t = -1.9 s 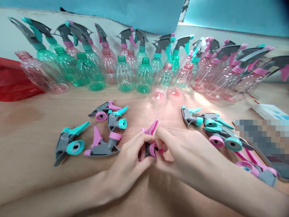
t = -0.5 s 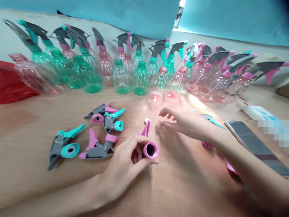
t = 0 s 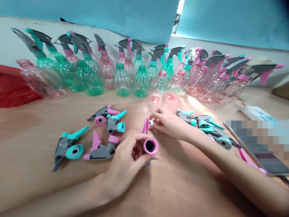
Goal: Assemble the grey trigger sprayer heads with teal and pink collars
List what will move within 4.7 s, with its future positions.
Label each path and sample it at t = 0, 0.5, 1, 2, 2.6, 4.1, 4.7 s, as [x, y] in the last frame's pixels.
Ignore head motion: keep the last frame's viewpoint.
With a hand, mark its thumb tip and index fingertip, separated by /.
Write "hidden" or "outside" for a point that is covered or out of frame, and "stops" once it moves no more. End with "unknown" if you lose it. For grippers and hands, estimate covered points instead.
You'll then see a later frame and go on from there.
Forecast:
grey sprayer head with pink collar: [148, 143] [148, 143] [150, 142] [151, 142] [150, 142] [150, 143] [152, 147]
white ring gasket: [151, 123] [152, 126] [160, 128] [152, 145] [152, 146] [152, 148] [155, 151]
left hand: [157, 154]/[152, 144] [155, 153]/[153, 145] [156, 154]/[152, 144] [157, 155]/[154, 144] [157, 155]/[153, 143] [152, 155]/[155, 142] [159, 159]/[158, 147]
right hand: [151, 126]/[150, 122] [150, 128]/[153, 128] [162, 128]/[161, 139] [160, 138]/[164, 140] [160, 145]/[155, 149] [156, 152]/[162, 158] [164, 150]/[162, 158]

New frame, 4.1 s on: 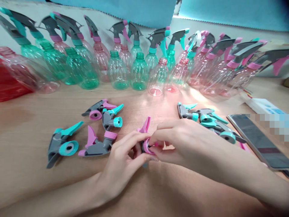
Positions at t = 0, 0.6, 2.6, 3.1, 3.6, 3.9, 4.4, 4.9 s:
grey sprayer head with pink collar: [146, 142] [149, 144] [203, 118] [197, 123] stops
grey sprayer head with pink collar: [98, 146] [98, 146] [98, 146] [98, 146] [98, 146] [102, 144] [141, 155] [142, 136]
grey sprayer head with pink collar: [247, 175] [247, 175] [247, 175] [257, 168] [228, 175] stops
white ring gasket: hidden hidden hidden hidden hidden hidden [147, 159] [147, 140]
left hand: [150, 152]/[153, 139] [157, 156]/[156, 144] [202, 135]/[214, 135] outside/[262, 195] [176, 163]/[176, 156] [117, 146]/[102, 143] [149, 166]/[150, 152] [149, 147]/[150, 135]
right hand: [154, 149]/[160, 155] [162, 147]/[161, 156] [241, 137]/[237, 123] [213, 135]/[208, 115] [195, 146]/[186, 129] [175, 149]/[169, 130] [168, 149]/[161, 140] [156, 142]/[159, 146]

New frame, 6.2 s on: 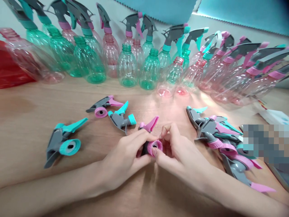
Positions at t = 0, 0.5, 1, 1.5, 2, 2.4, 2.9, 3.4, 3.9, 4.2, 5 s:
grey sprayer head with pink collar: [151, 143] [153, 145] [152, 143] [151, 146] [151, 146] [154, 148] [153, 146] [153, 146] [148, 146] [148, 142] [149, 145]
white ring gasket: [155, 147] [159, 152] [156, 149] hidden hidden hidden hidden hidden [161, 147] [160, 138] [157, 149]
left hand: [154, 152]/[159, 145] [156, 155]/[163, 148] [157, 153]/[160, 147] [155, 157]/[162, 145] [156, 158]/[163, 147] [158, 162]/[161, 155] [159, 162]/[163, 150] [155, 156]/[162, 149] [154, 154]/[156, 145] [156, 152]/[156, 142] [159, 158]/[158, 145]
right hand: [154, 151]/[163, 147] [159, 154]/[157, 146] [154, 145]/[154, 144] [156, 145]/[150, 144] [152, 152]/[148, 149] [156, 153]/[148, 152] [156, 150]/[149, 149] [157, 153]/[153, 143] [162, 148]/[155, 136] [161, 138]/[157, 135] [161, 152]/[155, 151]

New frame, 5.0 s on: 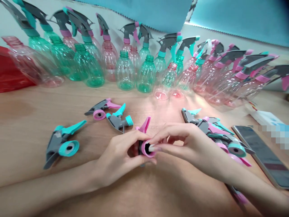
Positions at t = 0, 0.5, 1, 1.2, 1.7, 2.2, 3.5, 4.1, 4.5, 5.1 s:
grey sprayer head with pink collar: [144, 145] [146, 146] [145, 145] [145, 146] [144, 145] [145, 147] [151, 148] [227, 122] [241, 135] [223, 161]
white ring gasket: [151, 148] [151, 148] [150, 148] [150, 148] [149, 148] [150, 150] [154, 152] [208, 126] [225, 133] hidden
left hand: [154, 157]/[153, 146] [153, 157]/[153, 146] [153, 158]/[153, 143] [153, 155]/[153, 143] [152, 157]/[151, 145] [153, 159]/[152, 147] [156, 156]/[159, 144] [205, 131]/[213, 123] [209, 128]/[219, 130] [200, 167]/[212, 157]
right hand: [155, 150]/[149, 150] [163, 148]/[158, 147] [158, 153]/[153, 145] [160, 151]/[154, 146] [156, 151]/[147, 135] [158, 155]/[151, 118] [165, 155]/[154, 135] [232, 138]/[212, 116] unknown

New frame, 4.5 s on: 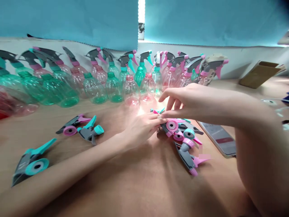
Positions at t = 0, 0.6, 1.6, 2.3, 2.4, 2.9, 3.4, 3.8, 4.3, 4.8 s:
grey sprayer head with pink collar: [168, 125] [158, 148] hidden [129, 170] stops
grey sprayer head with teal collar: [30, 163] [30, 163] [15, 178] [57, 168] [76, 166] [105, 154] [104, 148] [103, 149] [107, 158] [103, 155]
white ring gasket: [37, 166] [37, 166] [28, 176] [66, 166] [84, 164] [114, 154] [111, 148] [110, 149] [115, 157] [111, 155]
left hand: [160, 124]/[168, 123] [156, 158]/[165, 147] [24, 184]/[32, 161] [63, 175]/[60, 160] [82, 171]/[80, 159] [116, 158]/[114, 150] [113, 154]/[109, 149] [112, 155]/[108, 149] [116, 162]/[111, 152] [113, 159]/[108, 154]

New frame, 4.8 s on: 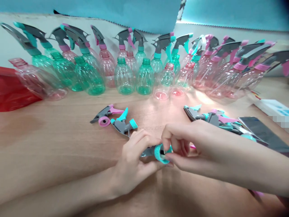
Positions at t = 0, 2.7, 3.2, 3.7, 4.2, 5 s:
grey sprayer head with teal collar: [158, 153] [153, 147] [154, 148] [153, 147] [154, 148] [155, 149]
white ring gasket: [163, 153] hidden [159, 145] [157, 144] [158, 146] hidden
left hand: [170, 159]/[163, 153] [162, 152]/[162, 143] [161, 152]/[161, 147] [162, 152]/[161, 141] [161, 154]/[164, 146] [162, 153]/[163, 148]

